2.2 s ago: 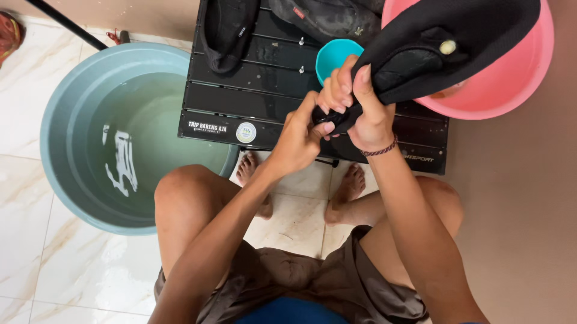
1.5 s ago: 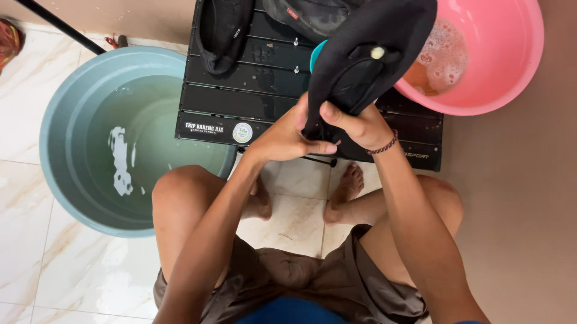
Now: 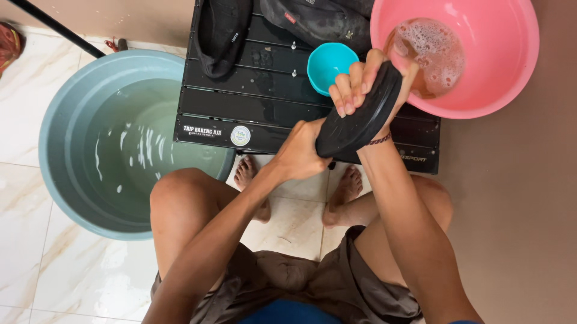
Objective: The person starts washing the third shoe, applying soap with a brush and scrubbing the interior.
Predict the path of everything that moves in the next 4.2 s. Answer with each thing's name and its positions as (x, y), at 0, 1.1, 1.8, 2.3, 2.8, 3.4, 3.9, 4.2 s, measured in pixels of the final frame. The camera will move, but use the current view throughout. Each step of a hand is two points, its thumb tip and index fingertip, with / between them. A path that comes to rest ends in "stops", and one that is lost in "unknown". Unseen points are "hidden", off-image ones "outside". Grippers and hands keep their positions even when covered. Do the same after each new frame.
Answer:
black flat shoe with round ornament: (361, 112) (233, 16) (241, 18) stops
dusty black flat shoe with red tag: (317, 23) (317, 23) (326, 21) (313, 12) outside (279, 135) (287, 138) (285, 137)
dusty black flat shoe with red tag: hidden outside outside outside outside (292, 96) (304, 93) (301, 92)
small turquoise plastic bowl: (333, 68) (333, 68) (347, 61) (344, 62) (356, 67) (336, 54) (342, 51) (355, 43)
left hand: (325, 154)/(326, 144) (209, 28)/(194, 31) (297, 7)/outside unknown
right hand: (402, 56)/(367, 91) (320, 105)/(331, 81) (313, 111)/(325, 95) (316, 104)/(324, 94) (331, 91)/(334, 86) (337, 67)/(337, 65) (342, 62)/(341, 61) (355, 55)/(352, 56)

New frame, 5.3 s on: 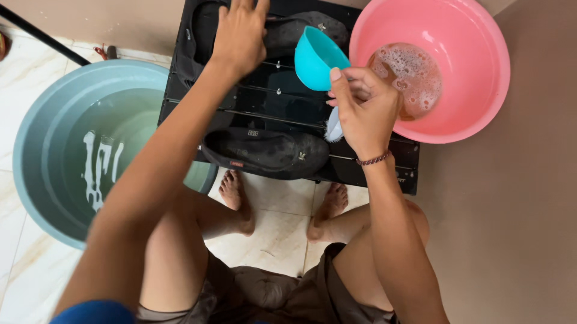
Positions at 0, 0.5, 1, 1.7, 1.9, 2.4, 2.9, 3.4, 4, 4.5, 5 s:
dusty black flat shoe with red tag: (265, 153) (273, 147) (313, 252) (313, 252) (313, 252) (313, 252) (313, 252) (313, 252) (246, 149) (265, 143) (265, 136)
small turquoise plastic bowl: (321, 59) (303, 65) (336, 104) (237, 152) (238, 152) (206, 150) (109, 143) (234, 116) (270, 96) (305, 102) (319, 93)
left hand: (258, 29)/outside (255, 124)/(255, 125) (206, 109)/(208, 101) (180, 151)/(185, 150) (184, 154)/(190, 153) (162, 146)/(166, 145) (28, 129)/(45, 131) (174, 134)/(193, 116) (229, 152)/(231, 116) (270, 158)/(266, 118) (288, 153)/(296, 148)
right hand: (334, 73)/(335, 79) (324, 87)/(323, 86) (359, 116)/(354, 97) (249, 145)/(239, 131) (251, 149)/(240, 132) (223, 145)/(210, 130) (138, 138)/(112, 112) (256, 108)/(237, 86) (293, 87)/(267, 66) (335, 99)/(294, 78) (352, 92)/(318, 66)

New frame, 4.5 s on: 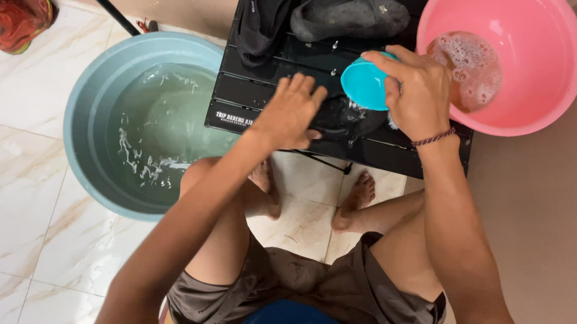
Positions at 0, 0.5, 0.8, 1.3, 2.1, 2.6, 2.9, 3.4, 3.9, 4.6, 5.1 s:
dusty black flat shoe with red tag: (332, 117) (325, 112) (326, 112) (328, 117) (329, 113) (326, 115) (327, 114) (329, 114) (330, 112) (332, 112) (347, 104)
small turquoise plastic bowl: (371, 81) (388, 72) (393, 69) (393, 74) (395, 71) (398, 70) (399, 70) (399, 70) (398, 71) (398, 71) (436, 52)
left hand: (318, 138)/(319, 97) (334, 135)/(343, 130) (338, 137)/(345, 132) (367, 128)/(364, 123) (349, 118)/(353, 109) (362, 132)/(366, 113) (342, 120)/(353, 119) (338, 125)/(355, 118) (339, 126)/(349, 114) (350, 111)/(344, 103) (356, 90)/(329, 89)
right hand: (403, 80)/(365, 55) (423, 74)/(393, 44) (430, 72)/(402, 38) (428, 74)/(402, 42) (430, 68)/(413, 35) (432, 70)/(415, 37) (432, 70)/(417, 36) (433, 70)/(417, 36) (432, 70)/(416, 37) (432, 70)/(416, 38) (471, 61)/(484, 16)

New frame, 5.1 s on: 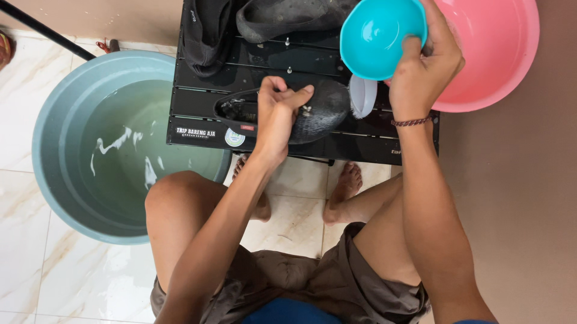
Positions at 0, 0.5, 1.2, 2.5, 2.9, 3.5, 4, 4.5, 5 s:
dusty black flat shoe with red tag: (283, 110) (273, 109) (275, 120) (371, 126) (350, 115) (288, 105) (281, 117) (278, 121) (295, 127)
small turquoise plastic bowl: (382, 37) (369, 39) (361, 42) (419, 29) (419, 59) (332, 46) stops
white scrub brush with handle: (363, 95) (363, 95) (363, 95) (363, 95) (363, 95) (374, 86) (461, 36) (429, 63) (437, 48)
left hand: (307, 87)/(281, 91) (245, 90)/(244, 91) (316, 99)/(303, 94) (408, 161)/(404, 135) (388, 144)/(382, 118) (328, 100)/(323, 96) (309, 112)/(310, 101) (307, 110)/(307, 111) (302, 126)/(291, 131)
right hand: (416, 42)/outside (404, 38)/outside (401, 44)/(399, 2) (447, 40)/(442, 23) (430, 74)/(436, 64) (369, 91)/(387, 96) (467, 33)/(470, 33) (421, 68)/(417, 62) (455, 24)/(432, 44)

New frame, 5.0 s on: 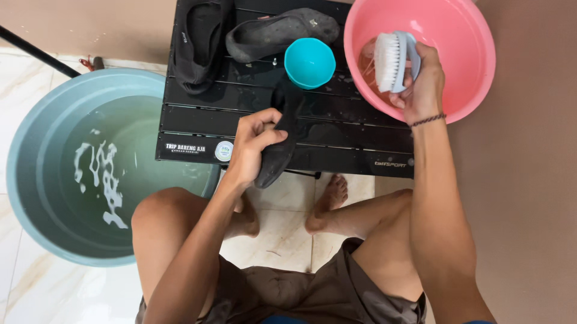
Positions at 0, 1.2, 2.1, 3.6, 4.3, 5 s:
dusty black flat shoe with red tag: (278, 135) (264, 150) (269, 141) (275, 133) (273, 141) (274, 139)
white scrub brush with handle: (397, 61) (273, 129) (291, 118) (260, 167) (283, 123) (293, 111)
left hand: (285, 134)/(274, 139) (266, 158)/(266, 150) (268, 151)/(275, 134) (252, 123)/(272, 131) (257, 122)/(277, 130) (276, 139)/(278, 140)
right hand: (417, 44)/(399, 60) (275, 120)/(290, 125) (296, 100)/(299, 91) (258, 153)/(275, 167) (298, 105)/(306, 117) (322, 75)/(328, 100)

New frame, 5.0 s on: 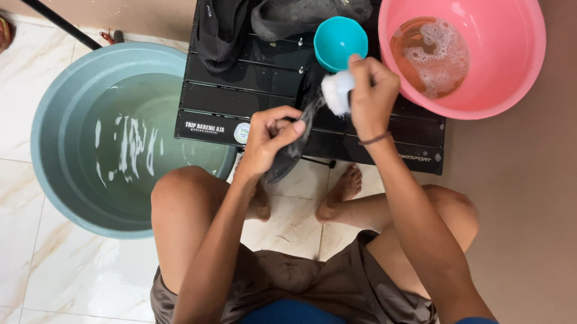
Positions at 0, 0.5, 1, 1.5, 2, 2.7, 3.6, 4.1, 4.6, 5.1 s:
dusty black flat shoe with red tag: (299, 124) (322, 119) (323, 123) (297, 125) (285, 121) (278, 115) (288, 110) (286, 111) stops
white scrub brush with handle: (341, 92) (359, 92) (383, 91) (350, 97) (343, 92) (344, 94) (302, 144) (338, 99) (356, 84) (329, 114)
left hand: (302, 125)/(304, 125) (327, 145)/(340, 110) (352, 131)/(348, 127) (338, 153)/(343, 116) (327, 139)/(324, 100) (320, 130)/(298, 110) (276, 92)/(280, 100) (282, 95)/(287, 98) (286, 93)/(290, 99) (280, 85)/(281, 101)
right hand: (356, 58)/(359, 86) (361, 67)/(363, 79) (378, 60)/(399, 87) (334, 81)/(356, 84) (331, 75)/(348, 82) (332, 77)/(352, 95) (285, 149)/(302, 144) (325, 98)/(342, 96) (344, 73)/(362, 75) (314, 113)/(332, 115)

